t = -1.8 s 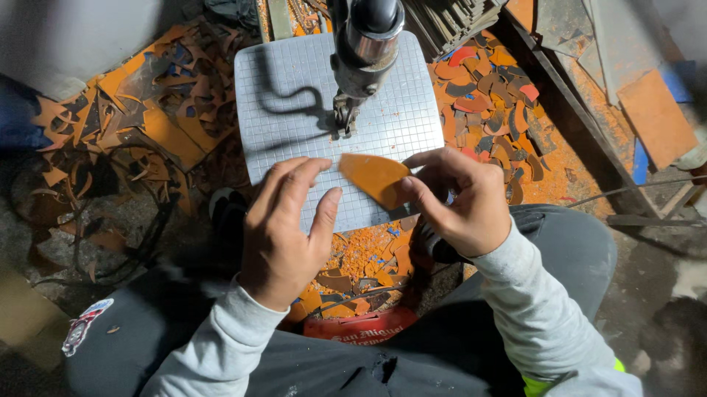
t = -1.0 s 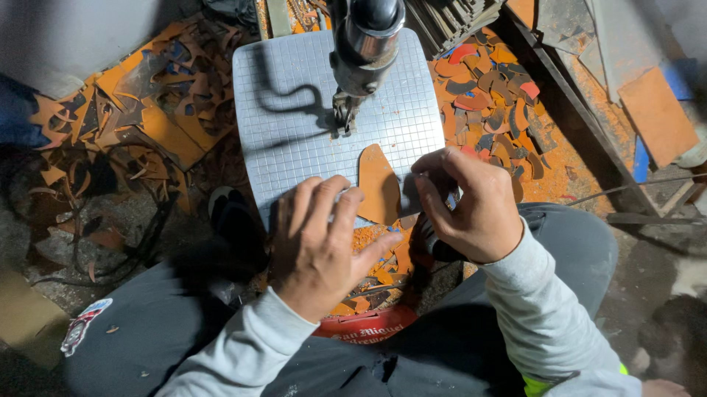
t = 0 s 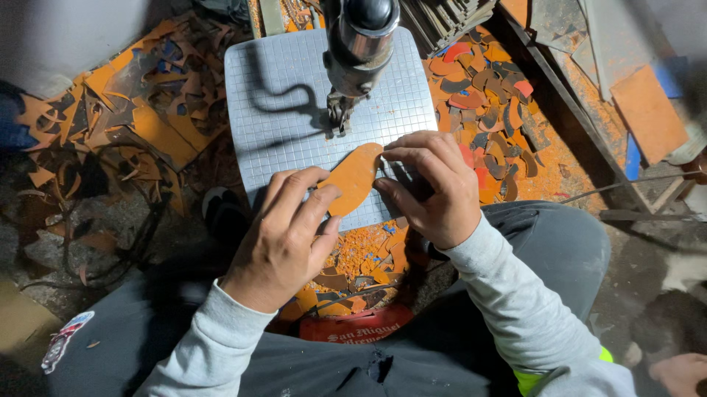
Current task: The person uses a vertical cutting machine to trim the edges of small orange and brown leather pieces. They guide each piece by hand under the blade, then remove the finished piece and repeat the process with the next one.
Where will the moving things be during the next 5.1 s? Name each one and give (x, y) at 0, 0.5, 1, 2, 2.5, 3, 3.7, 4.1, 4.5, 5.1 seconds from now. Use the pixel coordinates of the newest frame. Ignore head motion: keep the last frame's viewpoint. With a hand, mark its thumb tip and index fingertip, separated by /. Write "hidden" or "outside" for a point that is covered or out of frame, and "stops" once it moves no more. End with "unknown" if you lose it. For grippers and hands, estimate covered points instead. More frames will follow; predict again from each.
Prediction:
orange curved leather piece: (351, 180) (341, 175) (341, 172) (343, 179) (344, 176) (340, 171) stops
left hand: (335, 222)/(334, 190) (330, 219)/(327, 181) (328, 216)/(325, 178) (336, 226)/(328, 194) (335, 224)/(330, 192) (332, 217)/(325, 189) (331, 215)/(324, 186) (333, 210)/(323, 189) (332, 210)/(322, 190) (314, 193)/(315, 181)
right hand: (383, 184)/(390, 156) (368, 186)/(367, 153) (366, 186)/(366, 148) (368, 195)/(369, 158) (369, 194)/(369, 155) (366, 188)/(366, 150) (365, 188)/(364, 149) (367, 184)/(368, 151) (353, 214)/(364, 161) (347, 207)/(363, 159)

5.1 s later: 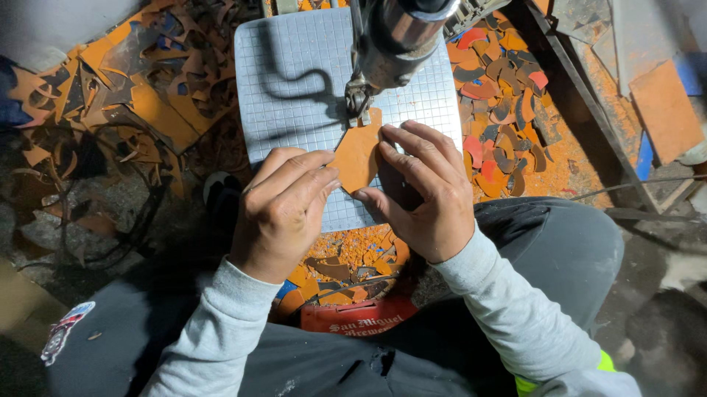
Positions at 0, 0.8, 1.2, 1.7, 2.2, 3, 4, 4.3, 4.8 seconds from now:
orange curved leather piece: (358, 153) (359, 150) (361, 151) (363, 149) (364, 146) (366, 142) (367, 137) (366, 135) (368, 128)
left hand: (329, 181)/(332, 169) (339, 183)/(338, 169) (343, 184)/(342, 170) (348, 184)/(347, 173) (348, 180)/(347, 169) (351, 174)/(350, 161) (354, 168)/(353, 156) stops
right hand: (363, 197)/(383, 147) (370, 191)/(382, 138) (376, 188)/(382, 136) (374, 189)/(385, 152) (377, 184)/(388, 151) (380, 177)/(390, 146) (384, 166)/(390, 143) (384, 165)/(388, 145) (375, 158)/(387, 143)

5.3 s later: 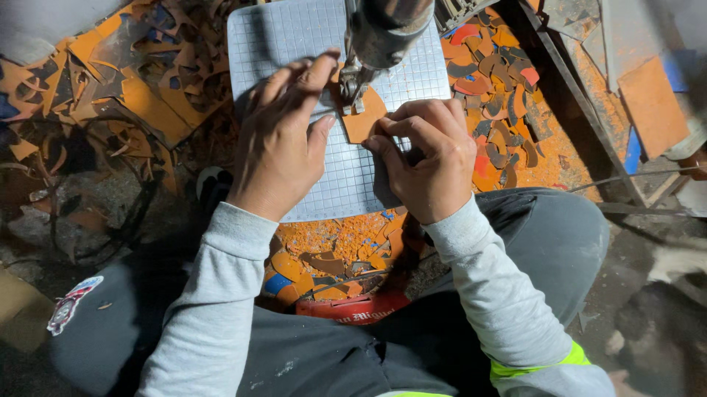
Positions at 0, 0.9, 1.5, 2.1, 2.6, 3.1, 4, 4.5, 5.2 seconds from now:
orange curved leather piece: (368, 107) (369, 102) (368, 96) (360, 87) (350, 78) (339, 72) (332, 67) (329, 67) (325, 63)
left hand: (331, 121)/(325, 54) (324, 115)/(326, 71) (318, 115)/(330, 91) (312, 114)/(326, 88) (311, 111)/(323, 86) (310, 107)/(321, 85) (312, 111)/(315, 76) (314, 112)/(311, 74) (317, 109)/(307, 64)
right hand: (373, 141)/(385, 127) (378, 128)/(389, 117) (380, 121)/(389, 107) (380, 114)/(387, 98) (378, 108)/(387, 94) (375, 104)/(382, 87) (373, 93)/(382, 74) (371, 91)/(389, 73) (368, 89)/(379, 69)

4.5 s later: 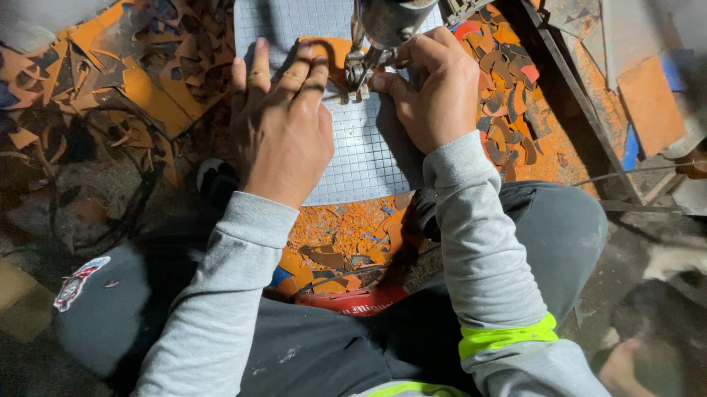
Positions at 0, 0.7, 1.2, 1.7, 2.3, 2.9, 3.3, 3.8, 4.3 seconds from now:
orange curved leather piece: (336, 55) (332, 51) (323, 16) hidden hidden hidden hidden hidden hidden
brown and orange two-sided leather piece: hidden hidden hidden hidden hidden hidden (452, 87) (406, 125) (379, 148)
left hand: (320, 101)/(318, 62) (322, 98)/(314, 52) (183, 71)/(171, 51) (165, 95)/(142, 89) (185, 113)/(161, 96) (190, 109)/(164, 88) (173, 90)/(149, 70) (304, 127)/(299, 120) (351, 162)/(355, 145)
right hand: (377, 81)/(396, 63) (374, 79)/(386, 59) (384, 44)/(387, 26) (411, 6)/outside (445, 117)/(442, 120) (402, 147)/(403, 146) (452, 95)/(456, 92) (402, 163)/(405, 128) (377, 203)/(380, 141)

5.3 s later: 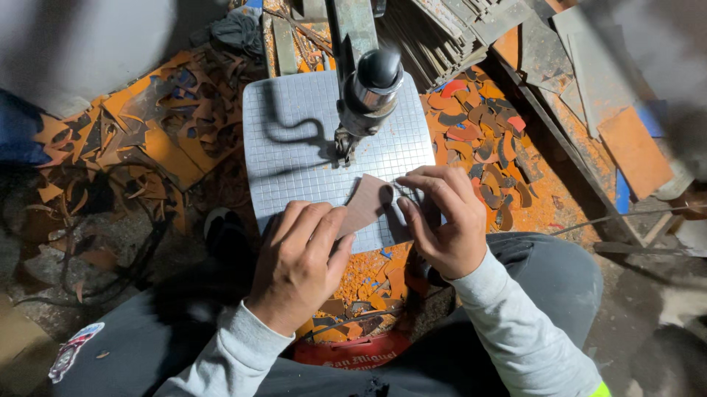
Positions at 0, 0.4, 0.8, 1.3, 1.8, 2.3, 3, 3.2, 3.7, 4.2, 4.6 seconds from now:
brown and orange two-sided leather piece: (363, 205) (359, 197) (354, 189) (352, 186) (351, 185) (352, 185) (351, 184) (351, 184) (353, 183) stops
left hand: (349, 241)/(343, 211) (342, 235)/(340, 213) (340, 225)/(340, 209) (341, 222)/(338, 206) (334, 228)/(336, 208) (331, 226)/(333, 212) (332, 223)/(332, 212) (333, 223)/(334, 211) (337, 222)/(337, 211) stops
right hand: (404, 200)/(405, 181) (378, 218)/(380, 184) (367, 212)/(374, 173) (367, 205)/(370, 168) (366, 200)/(366, 164) (368, 200)/(367, 165) (368, 197)/(366, 162) (370, 197)/(367, 161) (371, 194)/(366, 158) (372, 191)/(369, 160) (356, 210)/(368, 172)

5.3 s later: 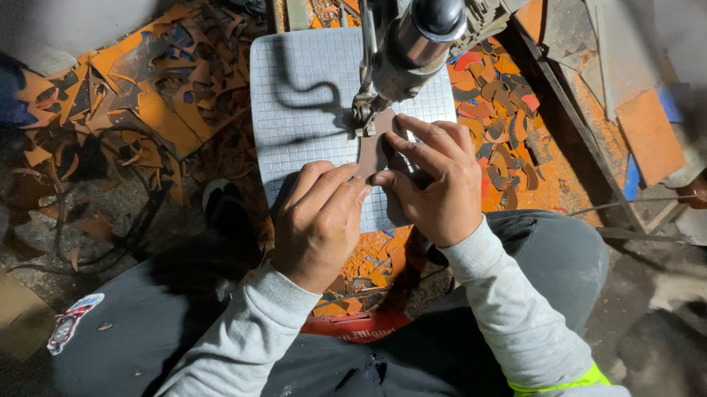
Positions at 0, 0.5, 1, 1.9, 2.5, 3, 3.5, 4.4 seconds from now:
brown and orange two-sided leather piece: (373, 147) (373, 147) (371, 145) (379, 138) (377, 134) (378, 134) (376, 126) (369, 118)
left hand: (361, 189)/(361, 178) (365, 186)/(362, 177) (363, 184)/(361, 175) (351, 194)/(364, 164) (358, 190)/(366, 162) (340, 186)/(360, 160) (318, 135)/(342, 103) (322, 138)/(337, 109)
right hand: (374, 180)/(391, 136) (376, 177)/(389, 134) (381, 188)/(384, 150) (380, 180)/(389, 140) (382, 173)/(388, 134) (382, 170)/(387, 133) (384, 166)/(387, 129) (387, 160)/(381, 117)

